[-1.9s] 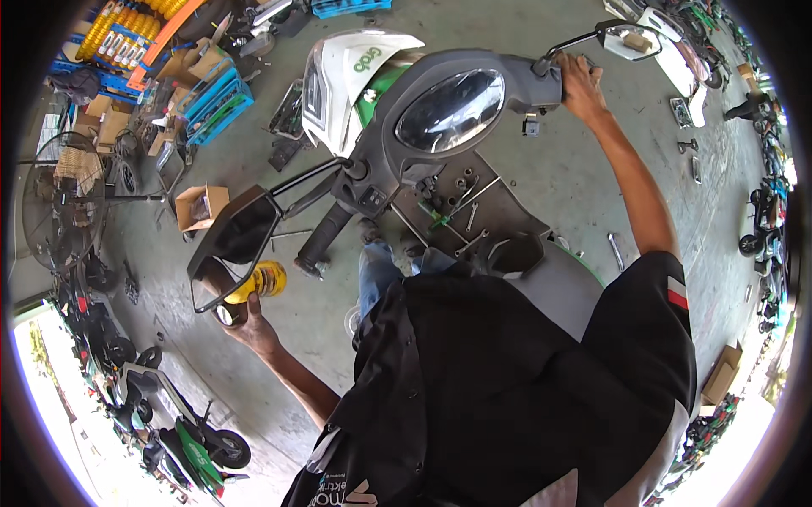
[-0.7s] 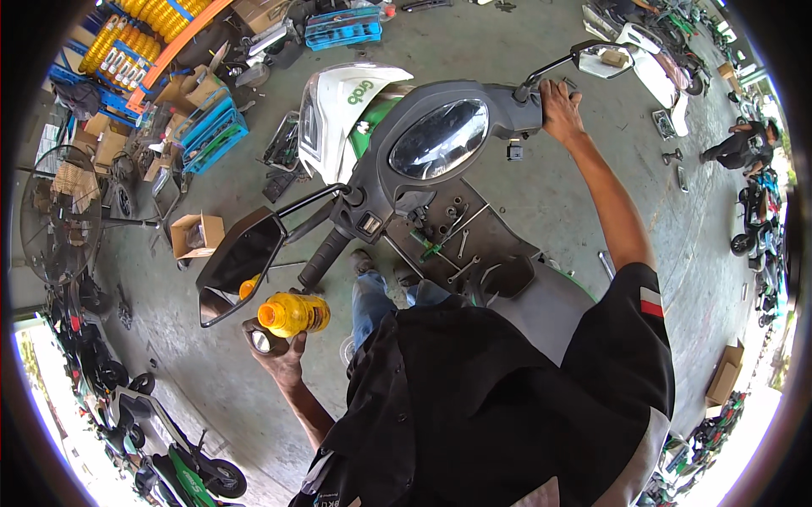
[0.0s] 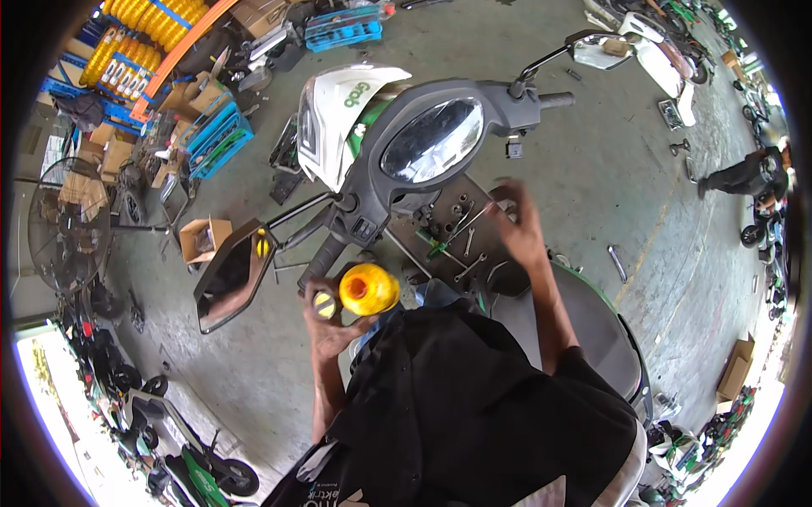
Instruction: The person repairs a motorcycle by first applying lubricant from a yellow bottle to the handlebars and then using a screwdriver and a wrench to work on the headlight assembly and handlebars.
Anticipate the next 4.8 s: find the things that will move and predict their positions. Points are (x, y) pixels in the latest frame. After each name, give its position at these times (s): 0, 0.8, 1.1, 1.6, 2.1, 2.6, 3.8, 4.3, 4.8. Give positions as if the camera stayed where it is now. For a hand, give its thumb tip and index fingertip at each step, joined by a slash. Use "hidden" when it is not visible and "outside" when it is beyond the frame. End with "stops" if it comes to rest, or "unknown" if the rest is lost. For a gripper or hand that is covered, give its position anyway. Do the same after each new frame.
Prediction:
yellow plastic bottle: (368, 289) (437, 253) (439, 267) (438, 279) (467, 250) (494, 249) (492, 242) stops
black and yellow bottle cap: (325, 303) (425, 235) (441, 239) (467, 238) (477, 238) (498, 245) stops
long green-handled screwdriver: (459, 231) (459, 231) (459, 231) (459, 231) (459, 231) (459, 231) (417, 262) (314, 294) (258, 228)
small black reservoir cover: hidden hidden hidden hidden hidden hidden hidden (457, 293) (410, 287)
left hand: (373, 321)/(332, 290) (422, 251)/(421, 218) (419, 271)/(429, 234) (455, 250)/(427, 203) (424, 275)/(411, 248) (360, 307)/(357, 296) (424, 280)/(422, 285) (323, 309)/(322, 308) (283, 247)/(287, 243)
right hand: (487, 213)/(499, 186) (427, 283)/(441, 234) (431, 294)/(440, 246) (436, 319)/(423, 278) (449, 259)/(469, 247) (476, 246)/(497, 246) (453, 298)/(468, 292) (449, 293)/(463, 288) (413, 285)/(411, 279)

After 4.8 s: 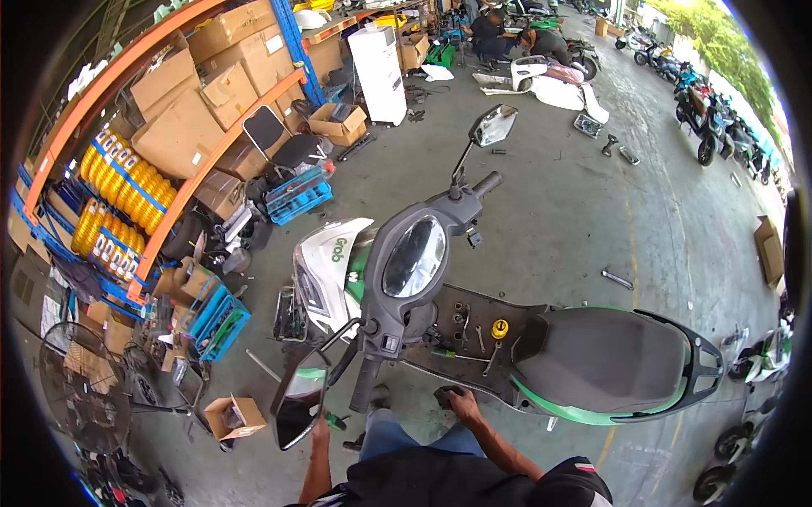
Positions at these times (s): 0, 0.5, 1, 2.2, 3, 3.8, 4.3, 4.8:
long green-handled screwdriver: (289, 390) (319, 341) (299, 330) (384, 284) (402, 283) (413, 282) (312, 321) (360, 386)
small black reservoir cover: (445, 397) (395, 402) (328, 376) (371, 333) (385, 335) (392, 327) hidden hidden
left hand: (319, 401)/(320, 397) (335, 346)/(340, 343) (321, 359)/(321, 352) (390, 318)/(397, 307) (399, 316)/(409, 306) (406, 312)/(418, 302) (331, 332)/(336, 345) (370, 378)/(386, 383)
right hand: (447, 393)/(442, 390) (391, 403)/(389, 400) (326, 382)/(332, 375) (357, 376)/(377, 357) (360, 350)/(385, 332) (363, 352)/(383, 332) (419, 448)/(434, 446) (393, 429)/(398, 407)

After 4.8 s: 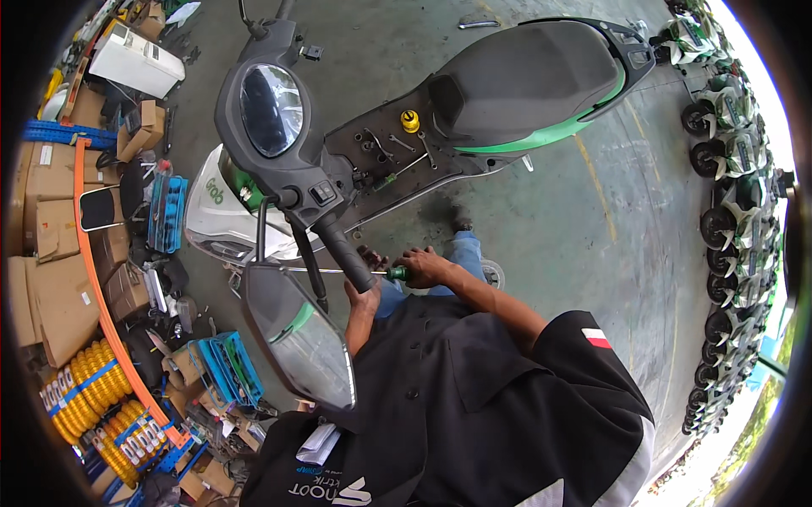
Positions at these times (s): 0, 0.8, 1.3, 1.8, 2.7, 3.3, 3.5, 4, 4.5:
long green-handled screwdriver: (345, 271) (519, 218) (518, 215) (520, 214) (521, 216) (522, 215) (520, 213) (523, 214) (489, 226)
left hand: (346, 258)/(363, 247) (398, 176)/(393, 175) (400, 172)/(397, 173) (397, 170)/(395, 172) (377, 194)/(380, 193) (361, 193)/(355, 200) (367, 187)/(364, 192) (377, 224)/(375, 221) (420, 235)/(421, 233)
right hand: (410, 278)/(393, 256) (541, 243)/(546, 239) (529, 251)/(531, 248) (525, 249)/(527, 248) (525, 252)/(528, 250) (526, 251)/(528, 249) (524, 249)/(526, 247) (532, 251)/(534, 248) (531, 228)/(524, 212)

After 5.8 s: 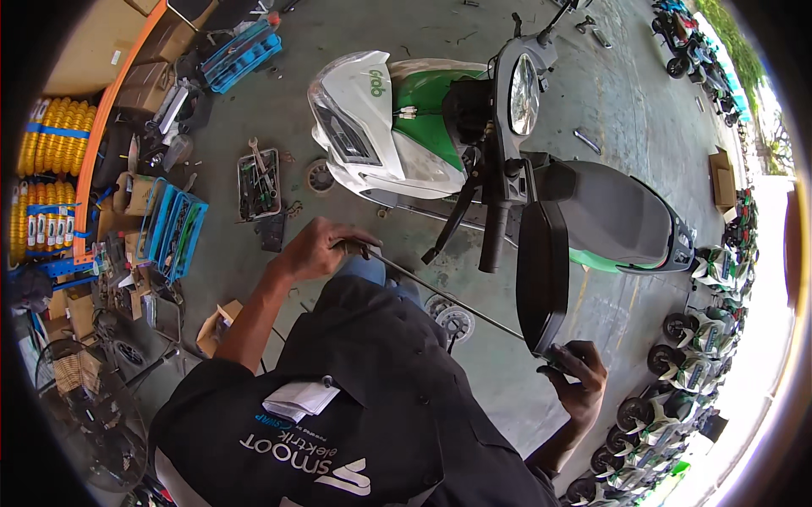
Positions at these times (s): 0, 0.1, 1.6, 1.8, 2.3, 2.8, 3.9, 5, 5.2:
long green-handled screwdriver: (472, 311) (473, 316) (470, 57) (510, 63) (479, 36) (510, 168) (527, 182) (529, 154) (530, 153)
left hand: (340, 253)/(371, 247) (340, 235)/(374, 227) (491, 176)/(489, 139) (499, 177)/(500, 139) (502, 173)/(509, 157) (500, 167)/(506, 154) (494, 165)/(501, 157) (495, 163)/(500, 150) (492, 166)/(495, 155)
right hand: (537, 373)/(551, 347) (539, 399)/(561, 375) (433, 128)/outside (540, 107)/(560, 6) (505, 50)/outside (502, 271)/(677, 200) (570, 369)/(698, 145) (532, 273)/(663, 158) (539, 265)/(666, 157)

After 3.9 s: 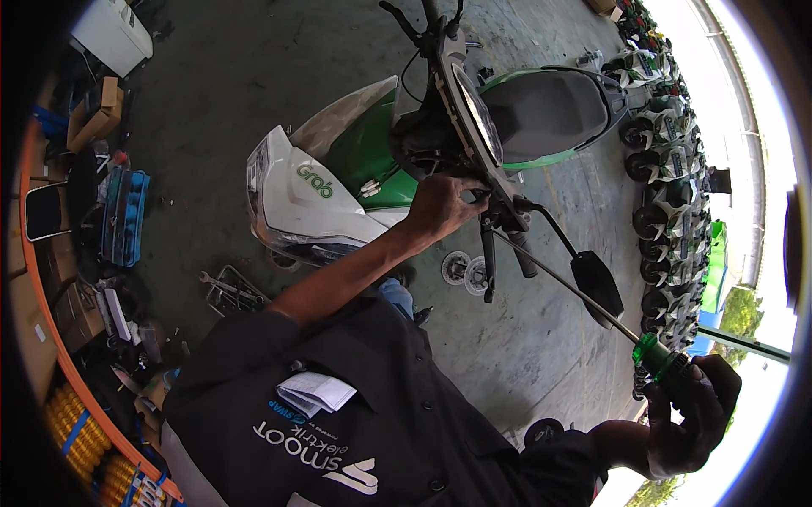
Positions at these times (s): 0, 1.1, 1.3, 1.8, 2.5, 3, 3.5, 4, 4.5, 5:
long green-handled screwdriver: (603, 312) (607, 307) (608, 308) (608, 305) (609, 300) (610, 296) (611, 297) (612, 299) (613, 288) (597, 271)
right hand: (653, 395)/(694, 375) (635, 383)/(684, 350) (637, 380)/(685, 347) (639, 370)/(688, 347) (640, 364)/(691, 336) (649, 370)/(696, 343) (648, 365)/(694, 338) (648, 367)/(695, 342) (652, 365)/(698, 339) (645, 351)/(689, 326)

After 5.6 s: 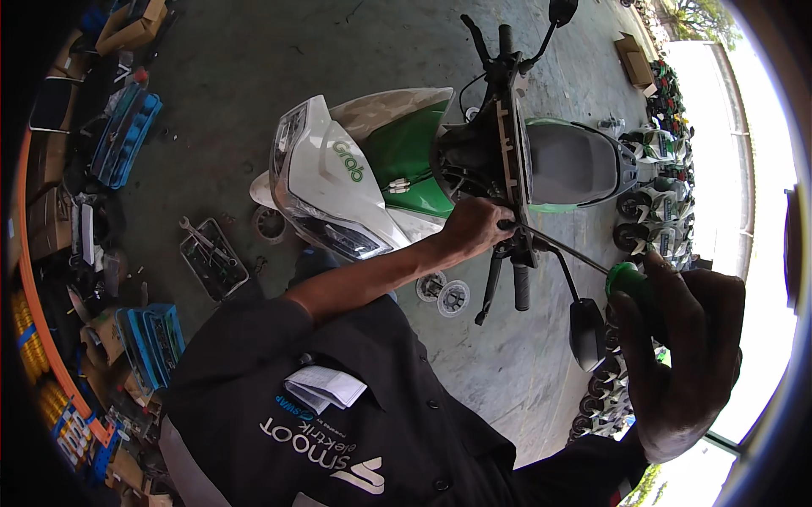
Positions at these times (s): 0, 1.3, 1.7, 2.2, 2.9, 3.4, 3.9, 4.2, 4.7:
long green-handled screwdriver: (594, 264) (602, 281) (610, 275) (608, 278) (613, 283) (613, 284) (616, 283) (616, 269) (620, 279)
right hand: (638, 304)/(658, 253) (641, 360)/(717, 251) (675, 331)/(713, 250) (671, 324)/(730, 238) (676, 342)/(727, 270) (679, 339)/(738, 265) (685, 335)/(742, 263) (692, 320)/(738, 253) (692, 324)/(730, 252)

